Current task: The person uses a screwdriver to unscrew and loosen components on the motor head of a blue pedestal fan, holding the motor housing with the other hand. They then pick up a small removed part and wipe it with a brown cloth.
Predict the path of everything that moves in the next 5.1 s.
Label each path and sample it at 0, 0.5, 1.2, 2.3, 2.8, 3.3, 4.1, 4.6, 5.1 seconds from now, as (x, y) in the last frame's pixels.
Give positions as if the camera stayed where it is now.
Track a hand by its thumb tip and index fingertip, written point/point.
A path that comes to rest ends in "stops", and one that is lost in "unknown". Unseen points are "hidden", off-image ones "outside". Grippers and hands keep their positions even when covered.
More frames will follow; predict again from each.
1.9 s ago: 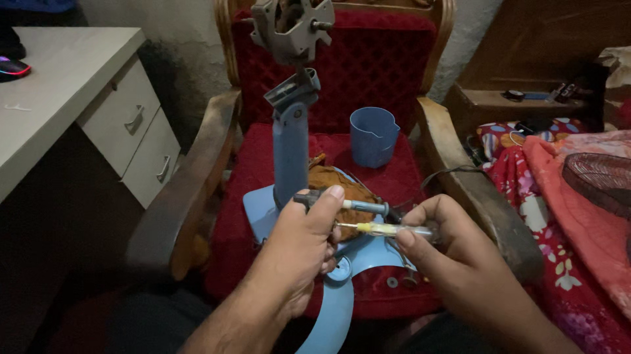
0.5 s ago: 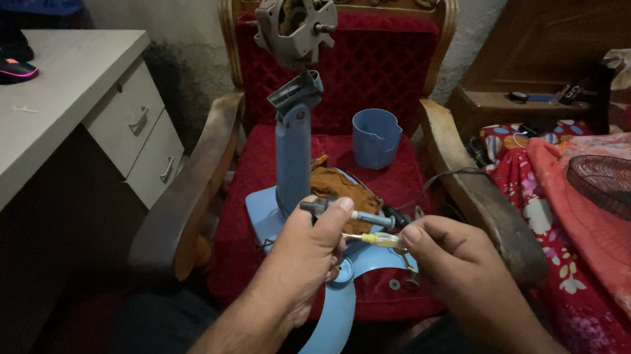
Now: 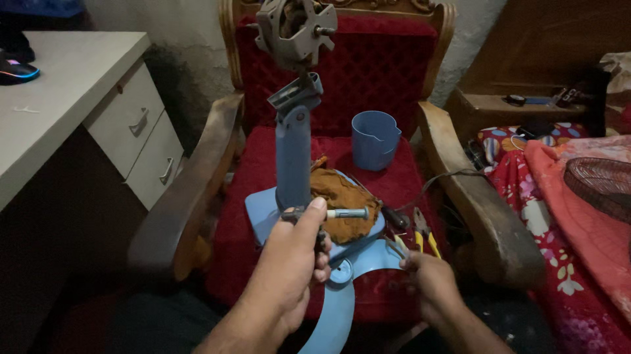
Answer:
grey fan gearbox with blue knob: (308, 218) (332, 219) (327, 213) hidden hidden hidden (337, 196) (338, 200) (312, 189)
brown cloth: (343, 202) (343, 202) (327, 186) (358, 186) (375, 177) (368, 192) (394, 204) (385, 192) hidden
left hand: (319, 201)/(325, 222) (340, 216)/(339, 226) (290, 196)/(335, 214) (312, 185)/(345, 191) (336, 189)/(369, 202) (314, 187)/(363, 207) (308, 166)/(341, 194) (308, 177)/(342, 216) (279, 175)/(336, 181)
right hand: (409, 255)/(401, 259) (400, 259)/(407, 247) (346, 205)/(346, 196) (345, 203)/(332, 202) (357, 190)/(359, 177) (347, 195)/(340, 191) (380, 211)/(380, 200) (352, 209)/(349, 198) (333, 224)/(331, 212)

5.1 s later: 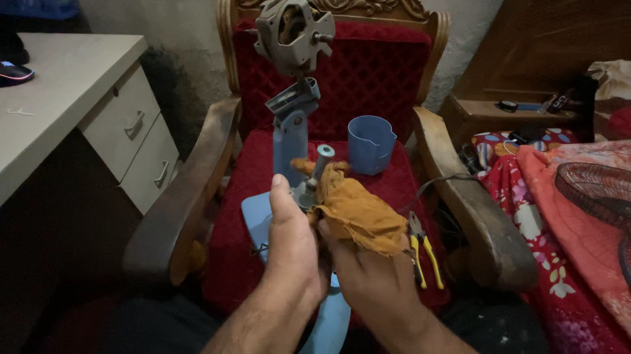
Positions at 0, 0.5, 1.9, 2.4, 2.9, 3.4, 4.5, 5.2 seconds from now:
grey fan gearbox with blue knob: (309, 193) (321, 194) (328, 206) (340, 201) (334, 187) (342, 182) (338, 181) (344, 182)
brown cloth: (360, 209) (378, 178) (365, 207) (396, 186) (352, 199) (356, 197) (349, 194) (353, 200)
left hand: (276, 179)/(333, 185) (285, 172)/(330, 203) (303, 184)/(336, 212) (321, 184)/(348, 194) (322, 185)/(336, 184) (325, 189)/(340, 185) (325, 191)/(338, 187) (327, 193)/(343, 190)
right hand: (330, 228)/(328, 216) (376, 197)/(360, 187) (348, 210)/(338, 205) (409, 175)/(400, 162) (357, 212)/(348, 194) (356, 192)/(348, 187) (354, 189)/(352, 186) (356, 186)/(356, 180)

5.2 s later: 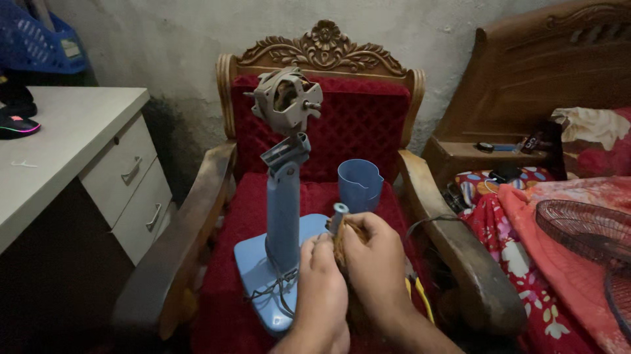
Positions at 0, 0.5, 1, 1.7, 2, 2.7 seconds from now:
grey fan gearbox with blue knob: (335, 225) (350, 150) (368, 134) (366, 136) (368, 154) (361, 183)
brown cloth: (344, 243) (366, 170) (394, 151) (385, 158) (384, 179) (417, 225)
left hand: (319, 237)/(335, 233) (328, 154)/(355, 152) (338, 133)/(379, 134) (338, 137)/(370, 140) (344, 162)/(371, 159) (339, 177)/(341, 164)
right hand: (347, 229)/(347, 223) (373, 162)/(374, 156) (396, 125)/(399, 114) (391, 161)/(402, 154) (389, 170)/(393, 165) (436, 193)/(424, 176)

